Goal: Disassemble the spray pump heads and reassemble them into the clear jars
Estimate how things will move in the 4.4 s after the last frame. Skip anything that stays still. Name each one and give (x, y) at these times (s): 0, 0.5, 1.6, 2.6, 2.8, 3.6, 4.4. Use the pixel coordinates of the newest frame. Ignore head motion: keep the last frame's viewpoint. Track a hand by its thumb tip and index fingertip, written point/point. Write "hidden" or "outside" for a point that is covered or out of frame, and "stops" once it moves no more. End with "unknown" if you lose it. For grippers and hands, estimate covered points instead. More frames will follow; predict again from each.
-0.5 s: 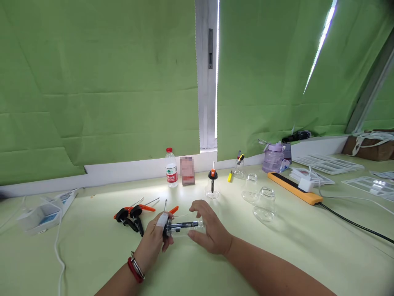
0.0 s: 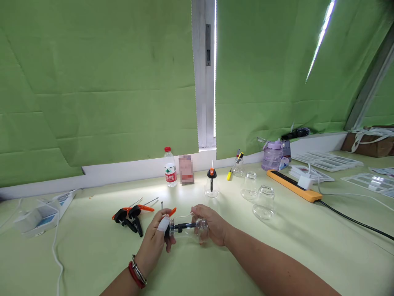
clear glass jar: (190, 229) (185, 232) (184, 227) (189, 232) (183, 225) stops
left hand: (169, 215)/(171, 210) (167, 213)/(168, 232) (167, 214)/(168, 231) (168, 213)/(167, 228) stops
right hand: (192, 208)/(193, 214) (188, 218)/(191, 219) (195, 246)/(184, 213) (195, 207)/(191, 225) (191, 217)/(190, 199) (194, 215)/(189, 198) (195, 213)/(189, 201)

